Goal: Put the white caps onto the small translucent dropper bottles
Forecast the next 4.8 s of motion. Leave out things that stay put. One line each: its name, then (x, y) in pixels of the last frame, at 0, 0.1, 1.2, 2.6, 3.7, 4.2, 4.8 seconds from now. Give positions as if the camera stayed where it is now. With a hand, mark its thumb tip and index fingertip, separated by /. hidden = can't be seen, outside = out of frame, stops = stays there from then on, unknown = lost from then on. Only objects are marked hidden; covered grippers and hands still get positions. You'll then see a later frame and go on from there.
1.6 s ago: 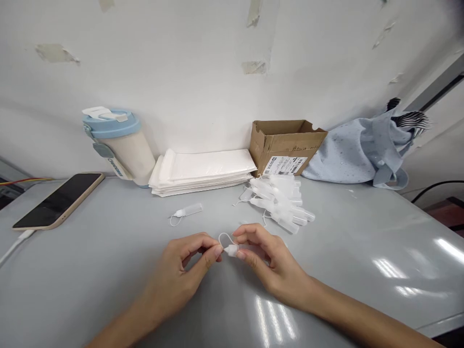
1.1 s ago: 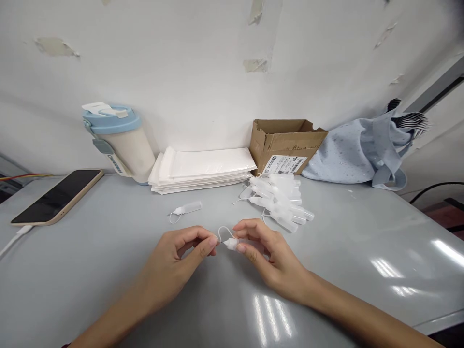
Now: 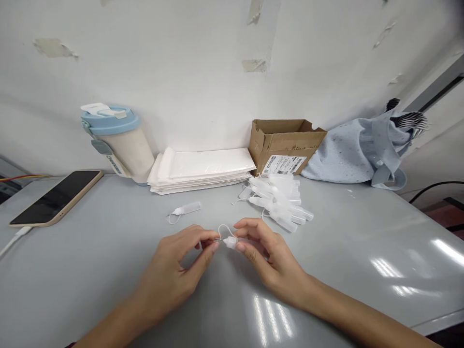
small translucent dropper bottle with white cap: (239, 244) (239, 245) (239, 248) (185, 205) stops
small translucent dropper bottle with white cap: (283, 221) (283, 221) (283, 221) (264, 234) (243, 254) stops
left hand: (215, 245)/(222, 244) (214, 245)/(222, 244) (213, 247)/(220, 251) (179, 219)/(165, 237) (220, 243)/(216, 260) stops
right hand: (239, 243)/(232, 230) (238, 243)/(233, 230) (238, 249)/(231, 233) (257, 235)/(257, 237) (238, 252)/(225, 252) stops

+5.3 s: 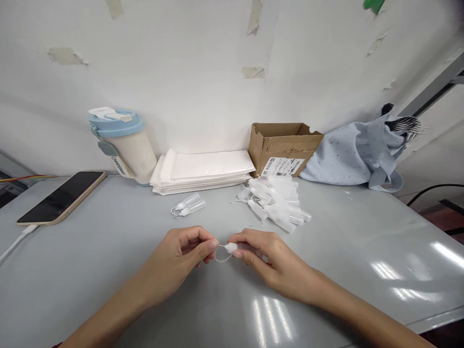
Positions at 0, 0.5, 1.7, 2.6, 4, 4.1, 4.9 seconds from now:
small translucent dropper bottle with white cap: (241, 248) (239, 250) (238, 253) (239, 249) (230, 234) (232, 233) (199, 210)
left hand: (221, 239)/(215, 259) (221, 240)/(215, 259) (222, 245)/(218, 263) (222, 243)/(219, 261) (211, 233)/(208, 253) (210, 233)/(207, 252) (183, 219)/(173, 237)
right hand: (236, 252)/(222, 248) (235, 252)/(222, 248) (233, 258)/(222, 254) (234, 253)/(224, 248) (245, 235)/(233, 229) (247, 227)/(241, 223) (259, 215)/(254, 213)

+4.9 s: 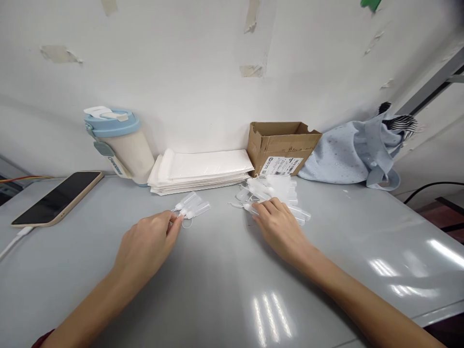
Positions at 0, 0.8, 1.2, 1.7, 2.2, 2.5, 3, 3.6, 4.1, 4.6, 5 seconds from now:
small translucent dropper bottle with white cap: (257, 210) (241, 220) (235, 230) (234, 233) (235, 234) (235, 234) (235, 236) (237, 229) (236, 231) (234, 236) (234, 237)
left hand: (181, 219)/(171, 238) (212, 237)/(213, 240) (211, 235)/(213, 244) (212, 235)/(214, 248) (213, 237)/(216, 249) (213, 237)/(216, 251) (216, 243)/(215, 259) (213, 236)/(214, 252) (211, 236)/(209, 252) (211, 240)/(211, 257) (212, 240)/(211, 256)
right hand: (258, 214)/(253, 212) (247, 226)/(240, 216) (244, 234)/(235, 227) (243, 236)/(233, 230) (246, 236)/(234, 232) (248, 236)/(233, 232) (258, 239)/(232, 235) (245, 231)/(241, 221) (243, 234)/(240, 229) (242, 239)/(238, 234) (241, 241)/(238, 236)

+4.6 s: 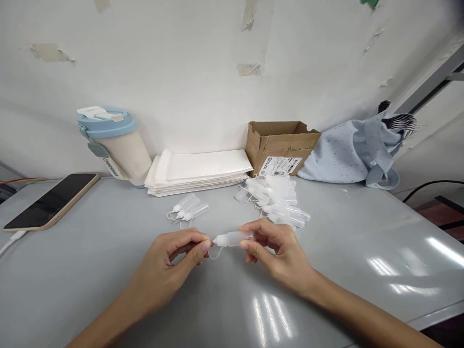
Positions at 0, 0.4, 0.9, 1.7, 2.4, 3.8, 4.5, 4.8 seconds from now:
small translucent dropper bottle with white cap: (233, 239) (233, 240) (234, 232) (232, 236) (231, 233) (199, 212) stops
small translucent dropper bottle with white cap: hidden hidden hidden hidden hidden (275, 213) (266, 217) (251, 252)
left hand: (209, 243)/(209, 260) (210, 242)/(210, 259) (203, 227)/(208, 247) (208, 236)/(208, 254) (208, 238)/(208, 256) (185, 225)/(170, 244) (187, 224)/(170, 244) (213, 238)/(210, 242)
right hand: (241, 241)/(237, 236) (240, 243)/(237, 238) (242, 235)/(238, 231) (240, 238)/(236, 236) (245, 229)/(240, 216) (276, 218)/(279, 223) (260, 215)/(263, 220) (244, 232)/(250, 245)

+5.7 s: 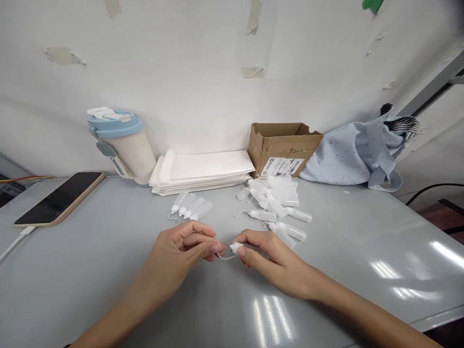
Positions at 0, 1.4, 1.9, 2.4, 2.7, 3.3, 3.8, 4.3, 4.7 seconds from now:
small translucent dropper bottle with white cap: (245, 250) (244, 251) (243, 253) (244, 257) (241, 252) (235, 240) stops
left hand: (220, 239)/(215, 238) (221, 242)/(223, 248) (222, 247)/(225, 257) (228, 250)/(228, 264) (222, 243)/(220, 257) (214, 237)/(210, 254) stops
right hand: (236, 246)/(231, 258) (236, 249)/(227, 258) (233, 254)/(228, 263) (234, 257)/(232, 272) (233, 247)/(229, 257) (238, 239)/(236, 252) (237, 244)/(241, 262) (236, 245)/(240, 262) (236, 243)/(238, 260)

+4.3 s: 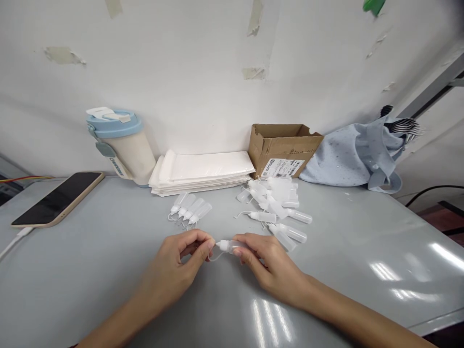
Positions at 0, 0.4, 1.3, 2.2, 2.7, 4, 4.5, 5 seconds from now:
small translucent dropper bottle with white cap: (234, 247) (233, 245) (235, 245) (226, 225) (211, 216) stops
small translucent dropper bottle with white cap: (263, 217) (263, 217) (263, 217) (263, 217) (262, 218) (245, 232) (244, 235) (243, 240)
left hand: (215, 242)/(213, 260) (214, 239)/(212, 257) (212, 244)/(216, 252) (201, 230)/(203, 237) (193, 231)/(187, 245) (209, 239)/(215, 243) (208, 239)/(216, 242) (212, 240)/(218, 246)
right hand: (236, 247)/(240, 265) (236, 245)/(238, 262) (239, 241)/(242, 261) (246, 228)/(241, 227) (258, 220)/(252, 224) (247, 237)/(238, 230) (247, 238)/(237, 233) (246, 243)/(236, 237)

